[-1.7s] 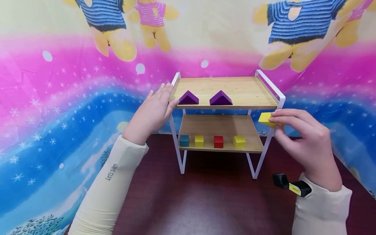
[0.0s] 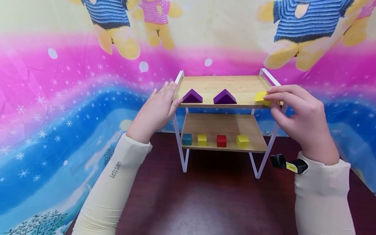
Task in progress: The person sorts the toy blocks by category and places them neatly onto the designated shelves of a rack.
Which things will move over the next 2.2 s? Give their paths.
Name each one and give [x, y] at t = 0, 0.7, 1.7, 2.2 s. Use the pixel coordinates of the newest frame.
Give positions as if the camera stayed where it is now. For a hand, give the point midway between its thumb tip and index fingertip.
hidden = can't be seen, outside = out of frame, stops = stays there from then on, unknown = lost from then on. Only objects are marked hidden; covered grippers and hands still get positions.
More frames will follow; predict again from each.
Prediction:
yellow triangular block: [264, 99] [257, 96] [254, 98] hidden
right hand: [270, 103] [260, 99] [257, 100] unknown

